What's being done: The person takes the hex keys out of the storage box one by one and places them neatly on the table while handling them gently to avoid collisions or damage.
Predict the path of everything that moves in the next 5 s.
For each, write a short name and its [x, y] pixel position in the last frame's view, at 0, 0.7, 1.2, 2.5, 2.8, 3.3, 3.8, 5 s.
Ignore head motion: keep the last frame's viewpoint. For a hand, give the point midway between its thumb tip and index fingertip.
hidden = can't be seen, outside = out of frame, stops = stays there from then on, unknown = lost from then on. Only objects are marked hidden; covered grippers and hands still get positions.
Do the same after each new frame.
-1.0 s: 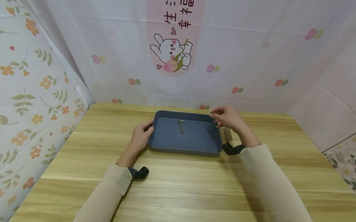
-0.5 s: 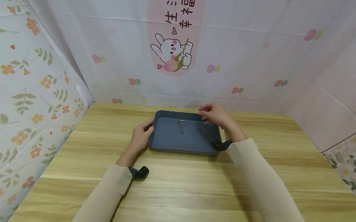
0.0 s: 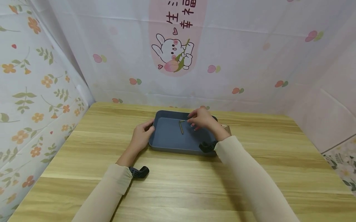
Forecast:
metal L-shaped hex key: [181, 126] [181, 126] [183, 127] [189, 123] [193, 119] [205, 117] [212, 116] [234, 122]
right hand: [189, 119] [183, 124] [183, 125] [188, 121] [195, 120] [206, 120] [215, 119] [235, 119]

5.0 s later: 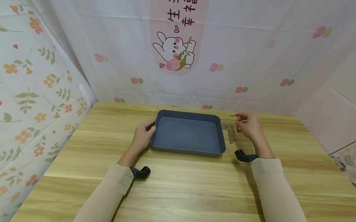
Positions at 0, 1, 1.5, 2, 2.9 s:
metal L-shaped hex key: [237, 121] [235, 127] [233, 129] stops
right hand: [238, 118] [237, 125] stops

